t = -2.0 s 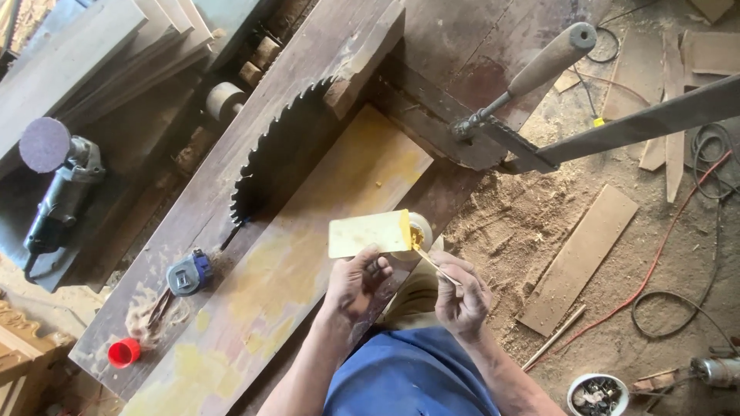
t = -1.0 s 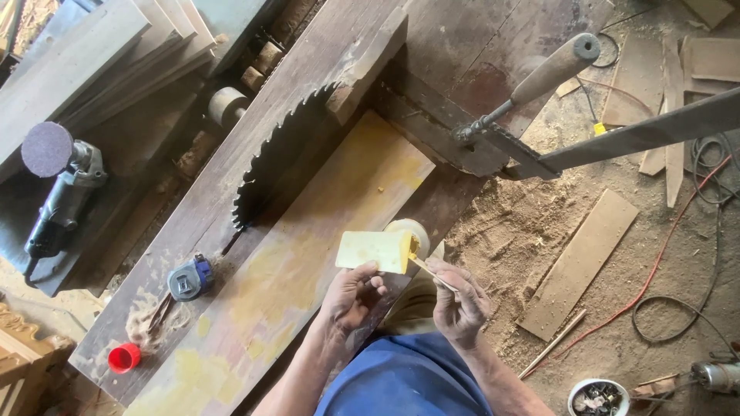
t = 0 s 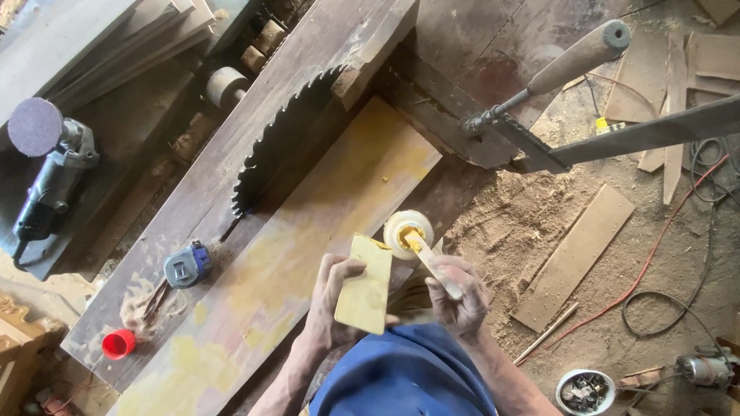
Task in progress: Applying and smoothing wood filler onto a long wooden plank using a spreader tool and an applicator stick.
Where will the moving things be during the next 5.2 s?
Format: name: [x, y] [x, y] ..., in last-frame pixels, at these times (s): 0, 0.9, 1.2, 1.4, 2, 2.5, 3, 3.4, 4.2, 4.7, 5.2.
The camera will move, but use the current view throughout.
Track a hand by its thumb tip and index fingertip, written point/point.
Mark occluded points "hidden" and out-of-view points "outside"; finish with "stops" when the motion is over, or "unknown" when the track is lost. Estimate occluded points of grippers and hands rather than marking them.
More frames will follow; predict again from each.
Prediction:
cream rectangular plastic spreader: [364, 284] [379, 280] [398, 291] [409, 269] [365, 231] [363, 224] [353, 228] [346, 226] [358, 194] [349, 217] [341, 204]
left hand: [395, 323]/[363, 266] [365, 289]/[371, 269] [389, 301]/[391, 298] [408, 283]/[397, 276] [362, 236]/[366, 242] [364, 231]/[360, 231] [353, 237]/[352, 233] [350, 231]/[350, 237] [358, 201]/[348, 213] [355, 222]/[353, 212] [344, 211]/[339, 216]

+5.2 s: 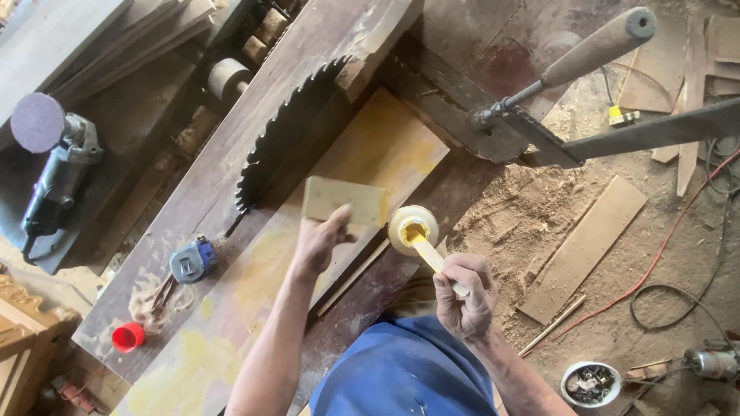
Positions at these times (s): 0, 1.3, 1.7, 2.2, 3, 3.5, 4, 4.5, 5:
cream rectangular plastic spreader: [346, 201] [308, 247] [268, 289] [270, 293] [265, 295] [357, 266] [382, 260] [378, 272] [300, 228]
flat pale applicator stick: [437, 262] [439, 265] [434, 260] [432, 245] [431, 245] [468, 250] [467, 251] [446, 251] [435, 242]
left hand: [348, 209]/[344, 214] [310, 256]/[305, 243] [272, 293]/[271, 295] [273, 297]/[273, 296] [273, 298]/[274, 300] [358, 276]/[357, 270] [385, 267]/[384, 251] [370, 280]/[374, 271] [294, 237]/[289, 225]
right hand: [439, 279]/[441, 273] [442, 281]/[445, 278] [441, 276]/[443, 269] [430, 252]/[428, 237] [444, 257]/[440, 243] [493, 250]/[490, 244] [493, 251]/[491, 245] [458, 250]/[457, 242] [492, 215]/[478, 220]

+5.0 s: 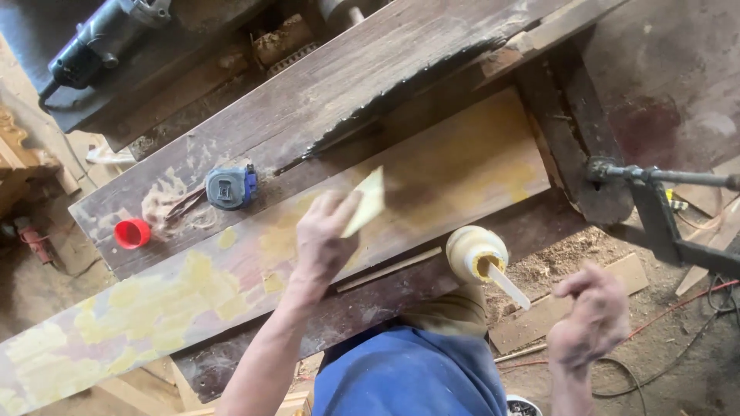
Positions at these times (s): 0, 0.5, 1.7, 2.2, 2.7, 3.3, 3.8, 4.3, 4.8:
cream rectangular plastic spreader: [365, 202] [377, 203] [339, 219] [363, 220] [335, 225] [333, 207] [368, 205] [393, 206] [398, 199]
left hand: [355, 208]/[356, 195] [365, 210]/[372, 193] [339, 220]/[331, 205] [353, 219]/[361, 201] [328, 228]/[333, 209] [336, 220]/[323, 198] [352, 212]/[364, 191] [373, 200]/[385, 182] [374, 199]/[388, 176]
right hand: [588, 286]/[563, 279] [508, 169]/[510, 168] [516, 170]/[518, 171] stops

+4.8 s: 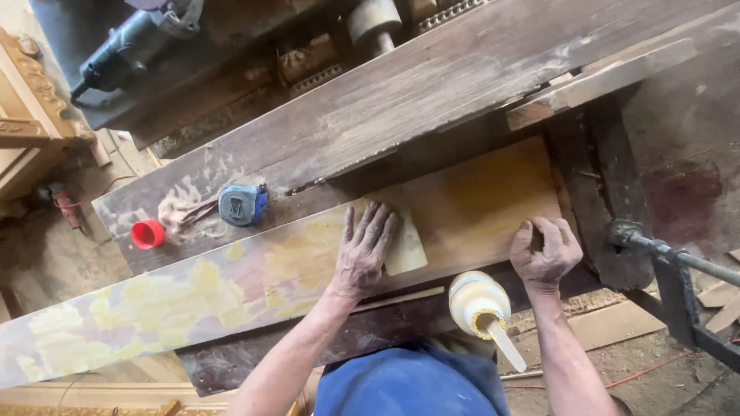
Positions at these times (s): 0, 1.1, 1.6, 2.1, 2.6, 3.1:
cream rectangular plastic spreader: [402, 240] [382, 225] [328, 203] [337, 190] [369, 190] [396, 245]
left hand: [378, 237]/[396, 216] [370, 220]/[386, 209] [335, 216]/[342, 202] [337, 202]/[341, 198] [374, 204]/[380, 193] [386, 242]/[400, 227]
right hand: [529, 220]/[531, 221] [528, 220]/[528, 221] [527, 223]/[528, 223] [533, 219]/[548, 209] stops

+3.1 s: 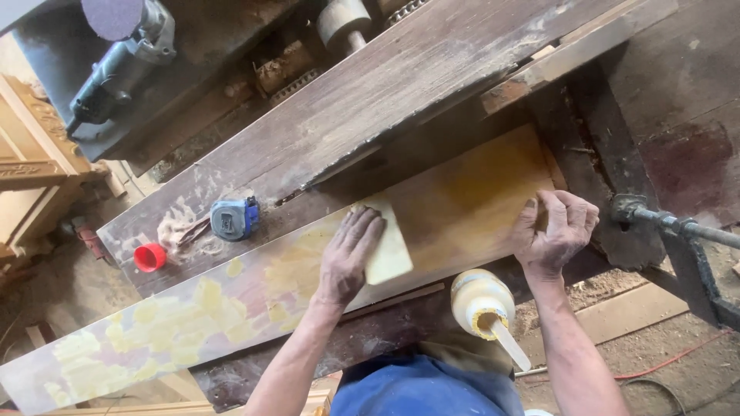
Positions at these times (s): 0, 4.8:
cream rectangular plastic spreader: [386, 243] [194, 311]
left hand: [375, 240]/[389, 223] [205, 326]/[192, 313]

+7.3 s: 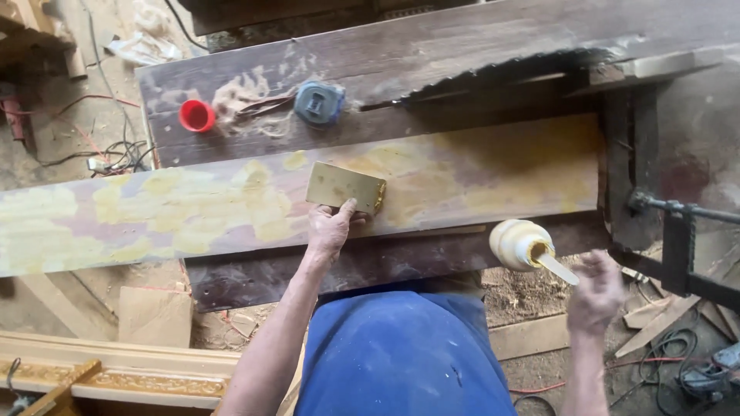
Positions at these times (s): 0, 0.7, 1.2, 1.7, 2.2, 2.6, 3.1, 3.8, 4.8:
cream rectangular plastic spreader: [346, 188] [378, 190] [426, 198] [513, 247] [522, 279] [503, 271] [497, 264] [526, 206] [520, 215]
left hand: [356, 199]/[359, 202] [392, 197]/[388, 209] [435, 212]/[434, 216] [518, 249]/[520, 247] [519, 266]/[537, 262] [495, 256]/[514, 253] [487, 257]/[502, 245] [506, 215]/[512, 217] [512, 242]/[510, 247]
right hand: [588, 270]/[590, 252] [390, 238]/[426, 195] [457, 287]/[468, 262] [505, 262]/[555, 252] [504, 258]/[546, 241] [509, 258]/[542, 241] [506, 254]/[543, 239] [504, 253]/[542, 239] [498, 255]/[537, 241]

